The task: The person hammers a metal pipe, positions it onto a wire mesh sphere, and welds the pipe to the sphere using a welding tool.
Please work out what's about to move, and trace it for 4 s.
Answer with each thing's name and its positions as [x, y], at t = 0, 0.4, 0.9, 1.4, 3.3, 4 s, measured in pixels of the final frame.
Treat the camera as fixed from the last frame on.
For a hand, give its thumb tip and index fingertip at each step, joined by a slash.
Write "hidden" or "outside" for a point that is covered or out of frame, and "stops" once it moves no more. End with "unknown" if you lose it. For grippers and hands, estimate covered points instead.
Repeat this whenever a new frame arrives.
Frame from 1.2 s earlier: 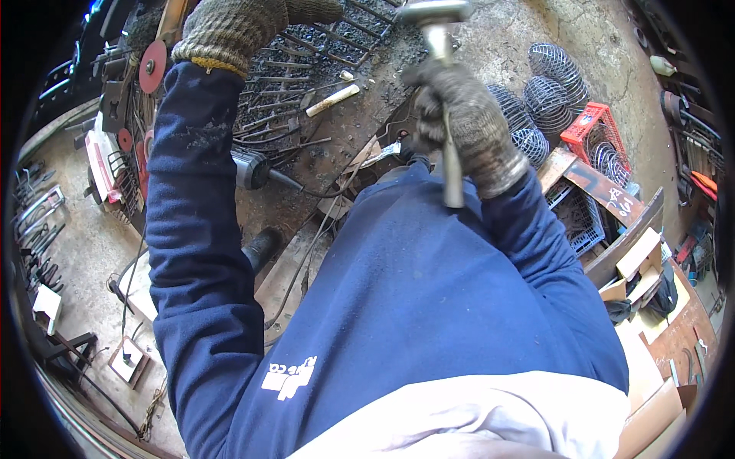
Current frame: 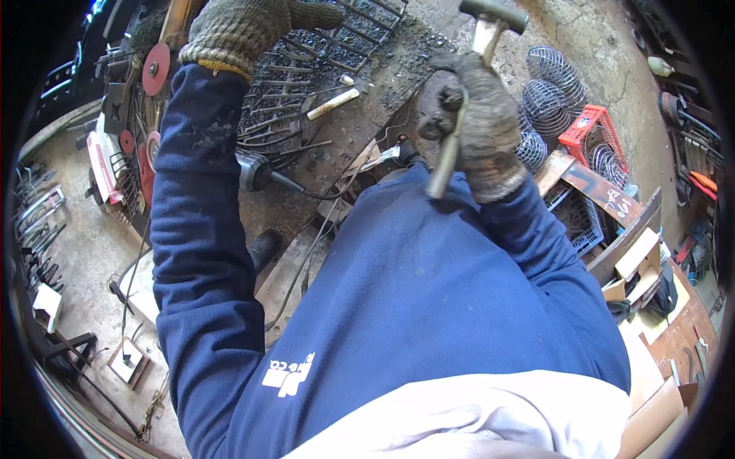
steel hammer: [469, 92] [477, 85] [482, 95] [519, 98] outside outside
short metal pipe: hidden hidden hidden outside [291, 75] [345, 102]
left hand: [330, 20]/outside [325, 20]/outside [327, 24]/outside [324, 21]/outside [288, 35]/[241, 77] [280, 70]/[287, 112]
right hand: [447, 61]/[420, 73] [456, 62]/[432, 65] [486, 64]/[456, 71] [515, 69]/[493, 77] outside outside

